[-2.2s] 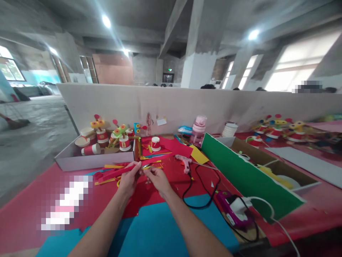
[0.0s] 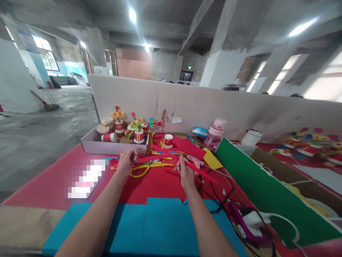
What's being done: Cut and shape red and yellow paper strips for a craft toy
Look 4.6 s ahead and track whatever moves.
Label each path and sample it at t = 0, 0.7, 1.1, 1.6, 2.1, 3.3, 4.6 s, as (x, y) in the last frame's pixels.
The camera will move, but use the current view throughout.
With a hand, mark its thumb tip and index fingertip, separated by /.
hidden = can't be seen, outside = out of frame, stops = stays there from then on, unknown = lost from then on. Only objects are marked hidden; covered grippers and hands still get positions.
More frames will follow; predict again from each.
long red paper strip: (192, 168) (179, 171) (185, 172) (169, 169) (147, 158) (176, 166) (173, 160)
left hand: (138, 150)/(137, 157) (154, 158)/(151, 173) (145, 153)/(144, 165) (162, 165)/(158, 175) (153, 158)/(150, 171) (150, 156)/(148, 164) (138, 152)/(138, 154)
right hand: (180, 156)/(177, 166) (166, 161)/(166, 171) (170, 160)/(169, 169) (165, 161)/(164, 172) (167, 160)/(166, 172) (168, 160)/(168, 170) (180, 156)/(178, 166)

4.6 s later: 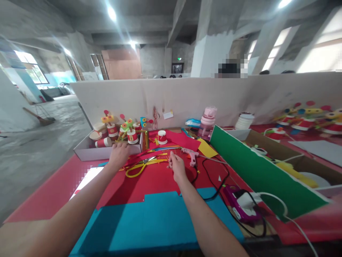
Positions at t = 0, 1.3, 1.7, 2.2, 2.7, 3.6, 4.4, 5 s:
long red paper strip: (166, 155) (155, 179) (152, 181) (151, 182) (153, 180) (148, 154) (168, 183) (171, 199)
left hand: (132, 152)/(132, 155) (154, 181)/(154, 181) (150, 180)/(149, 184) (147, 182)/(147, 185) (146, 178)/(144, 180) (151, 165)/(151, 167) (153, 158)/(152, 164) (153, 162)/(150, 165)
right hand: (171, 151)/(171, 160) (157, 183)/(155, 176) (155, 183)/(156, 180) (155, 182)/(156, 182) (155, 178)/(159, 178) (156, 161)/(152, 159) (160, 156)/(157, 161) (150, 166)/(151, 168)

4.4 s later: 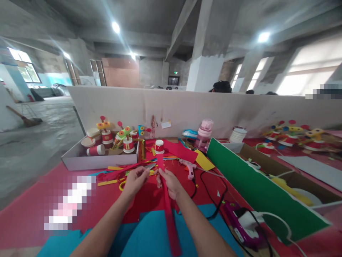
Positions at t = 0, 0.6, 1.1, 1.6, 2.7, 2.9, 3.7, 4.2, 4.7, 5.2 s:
long red paper strip: (167, 200) (170, 220) (171, 224) (171, 224) (174, 227) (171, 232) (171, 234) (169, 234) (155, 190) (169, 171)
left hand: (152, 171)/(149, 177) (151, 176)/(147, 178) (149, 174)/(146, 178) (149, 174)/(147, 177) (146, 183)/(147, 183) (144, 184)/(146, 183) (145, 180)/(145, 181) (147, 180)/(146, 175) (133, 166)/(131, 166) (140, 170)/(139, 167)
right hand: (159, 169)/(155, 174) (148, 179)/(148, 182) (153, 172)/(149, 181) (151, 174)/(147, 184) (147, 180)/(146, 193) (144, 182)/(145, 182) (142, 186)/(146, 184) (144, 184)/(145, 185) (152, 201)/(150, 177) (144, 172)/(144, 170)

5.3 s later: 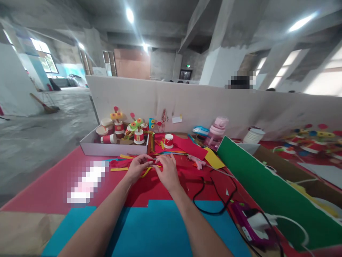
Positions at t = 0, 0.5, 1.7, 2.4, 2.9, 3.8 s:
long red paper strip: (179, 167) (181, 179) (183, 180) (183, 183) (184, 180) (186, 179)

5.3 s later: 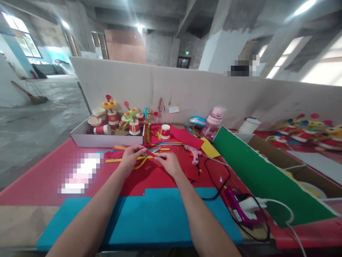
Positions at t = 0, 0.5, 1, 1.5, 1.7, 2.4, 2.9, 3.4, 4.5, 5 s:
long red paper strip: (179, 167) (179, 168) (178, 167) (165, 160) (164, 159) (157, 157) (157, 157) (153, 156) stops
left hand: (147, 149)/(146, 151) (148, 150)/(147, 151) (150, 153)/(147, 157) (148, 151)/(147, 152) (151, 154)/(149, 156) (147, 150)/(145, 152) (153, 156)/(151, 158) (141, 146)/(139, 150) (146, 149)/(144, 153) (152, 155)/(151, 157)

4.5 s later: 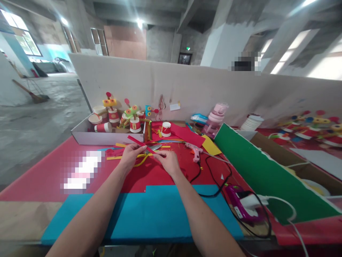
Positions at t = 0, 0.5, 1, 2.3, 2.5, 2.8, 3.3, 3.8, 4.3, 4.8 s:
long red paper strip: (153, 152) (153, 152) (151, 152) (149, 150) (149, 150) (149, 149) (148, 150) (156, 141) (161, 147) (155, 147)
left hand: (147, 146)/(145, 150) (153, 152)/(152, 155) (150, 149)/(147, 153) (148, 147)/(146, 151) (148, 147)/(146, 151) (155, 154)/(154, 155) (136, 140)/(134, 144) (153, 151)/(153, 149) (152, 153)/(159, 148) (154, 152)/(154, 151)
right hand: (153, 154)/(152, 154) (154, 153)/(152, 156) (153, 155)/(152, 158) (154, 154)/(153, 154) (155, 153)/(153, 155) (154, 153)/(153, 157) (155, 155)/(153, 158) (160, 147)/(158, 147) stops

